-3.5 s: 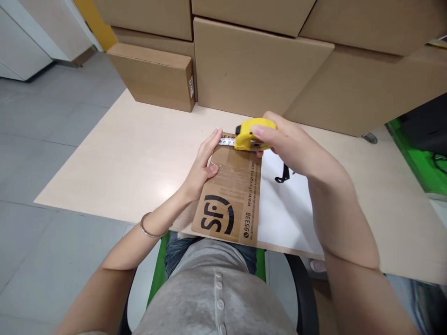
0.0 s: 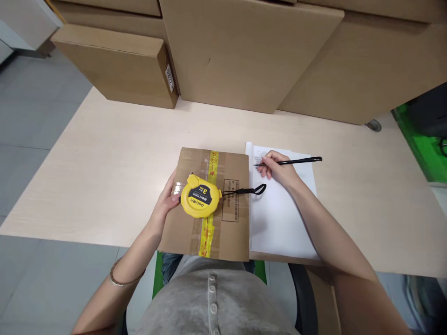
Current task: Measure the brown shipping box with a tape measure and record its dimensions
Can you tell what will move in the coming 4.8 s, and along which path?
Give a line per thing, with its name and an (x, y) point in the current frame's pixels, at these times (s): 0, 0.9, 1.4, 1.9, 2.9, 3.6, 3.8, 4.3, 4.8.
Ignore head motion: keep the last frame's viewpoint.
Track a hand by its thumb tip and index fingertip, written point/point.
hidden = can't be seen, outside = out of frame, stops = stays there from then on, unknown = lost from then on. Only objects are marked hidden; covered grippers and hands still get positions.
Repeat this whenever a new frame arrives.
left hand: (183, 192)/(186, 168) (178, 192)/(183, 168) (177, 191)/(183, 169) (179, 193)/(182, 171) (177, 192)/(181, 172) (175, 192)/(182, 171) (174, 194)/(181, 172) (172, 194)/(180, 172) (178, 194)/(183, 170)
right hand: (258, 158)/(265, 165) (251, 165)/(264, 168) (250, 166)/(264, 168) (251, 165)/(264, 168) (253, 165)/(266, 168) (256, 164)/(270, 168) stops

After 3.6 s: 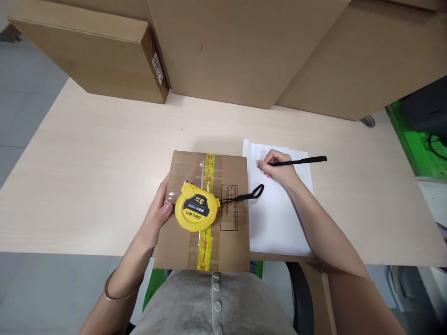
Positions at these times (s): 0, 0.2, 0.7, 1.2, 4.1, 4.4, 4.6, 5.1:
brown SF shipping box: (206, 214) (206, 214) (206, 215) (206, 215) (218, 217) (222, 219) (222, 216) (223, 213)
yellow tape measure: (196, 207) (196, 207) (196, 207) (196, 207) (299, 235) (154, 195) (166, 193) (264, 188)
black pen: (293, 162) (291, 162) (291, 162) (291, 162) (264, 157) stops
left hand: (168, 198)/(176, 173) (167, 199)/(174, 173) (165, 199)/(174, 174) (171, 200)/(176, 172) (181, 194)/(186, 158) (186, 192)/(194, 194) (184, 193)/(194, 176) (179, 193)/(175, 157)
right hand: (253, 163)/(267, 166) (253, 163)/(266, 167) (254, 163)/(266, 166) (256, 164)/(266, 166) (284, 244)/(270, 200) (126, 203)/(171, 182) (147, 198)/(185, 186) (262, 180)/(271, 193)

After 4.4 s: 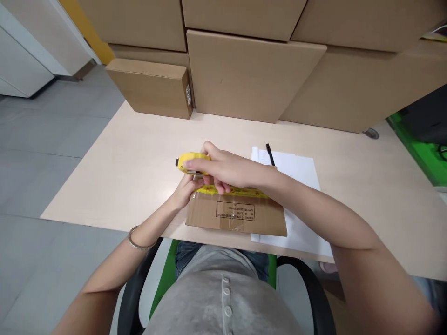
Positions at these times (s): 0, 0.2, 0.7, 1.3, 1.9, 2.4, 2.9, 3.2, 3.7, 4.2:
brown SF shipping box: (236, 203) (236, 202) (236, 199) (237, 197) (236, 197) (237, 197) (236, 199) (236, 200) (236, 198) (240, 194)
yellow tape measure: (194, 164) (202, 166) (273, 171) (302, 174) (303, 175) (304, 175) (233, 163) (217, 167) (242, 143) (337, 158)
left hand: (208, 179)/(213, 182) (206, 179)/(213, 169) (201, 181)/(200, 153) (201, 180)/(208, 158) (200, 180)/(202, 154) (200, 180)/(203, 153) (201, 181)/(194, 149) (200, 180)/(198, 155) (201, 180)/(206, 161) (196, 169)/(205, 152)
right hand: (176, 168)/(200, 164) (186, 170)/(209, 168) (269, 164)/(277, 179) (304, 167)/(303, 177) (305, 167)/(306, 178) (308, 167)/(305, 177) (227, 160)/(241, 168) (214, 168)/(224, 170) (248, 137)/(241, 145) (366, 148)/(321, 155)

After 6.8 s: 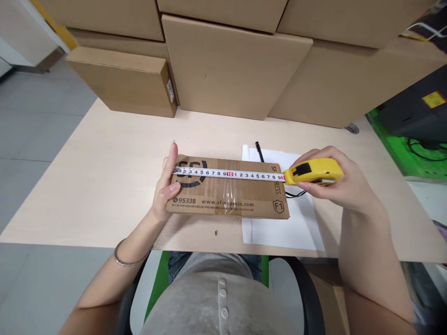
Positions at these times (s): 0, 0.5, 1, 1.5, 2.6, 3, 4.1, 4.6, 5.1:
brown SF shipping box: hidden hidden (223, 183) (214, 172) (229, 195) (228, 198) (228, 197) (202, 194) (211, 201)
yellow tape measure: (314, 172) (213, 154) (272, 131) (306, 144) (256, 130) (233, 136) (291, 151) (235, 127) (213, 186)
right hand: (294, 188)/(306, 168) (200, 178)/(213, 157) (239, 148)/(260, 133) (293, 136)/(292, 134) (232, 136)/(252, 127) (216, 151)/(229, 136) (268, 160)/(282, 151) (212, 136)/(232, 125) (202, 187)/(209, 173)

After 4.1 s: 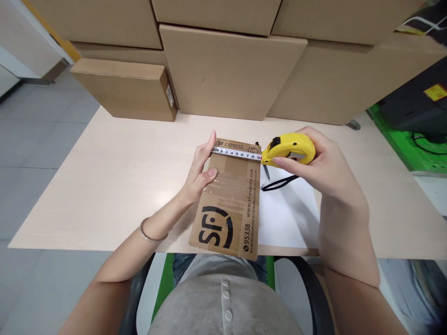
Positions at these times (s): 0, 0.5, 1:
brown SF shipping box: (228, 197) (203, 196) (212, 202)
yellow tape measure: (290, 150) (232, 129) (214, 187)
left hand: (216, 172)/(216, 133) (186, 165)/(181, 132) (182, 176)/(190, 170)
right hand: (267, 160)/(281, 150) (209, 138)/(229, 126) (202, 188)/(209, 175)

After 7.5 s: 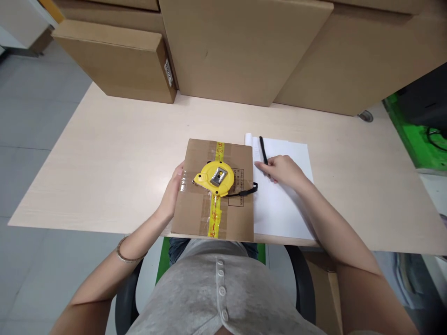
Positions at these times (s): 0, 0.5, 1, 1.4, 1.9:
brown SF shipping box: hidden (214, 193) (216, 191) (211, 175) (221, 198)
yellow tape measure: (216, 178) (216, 177) (261, 142) (315, 146) (319, 208)
right hand: (252, 164)/(270, 174) (215, 182)/(229, 156) (255, 139)/(256, 145) (323, 143)/(291, 141) (331, 207)/(295, 200)

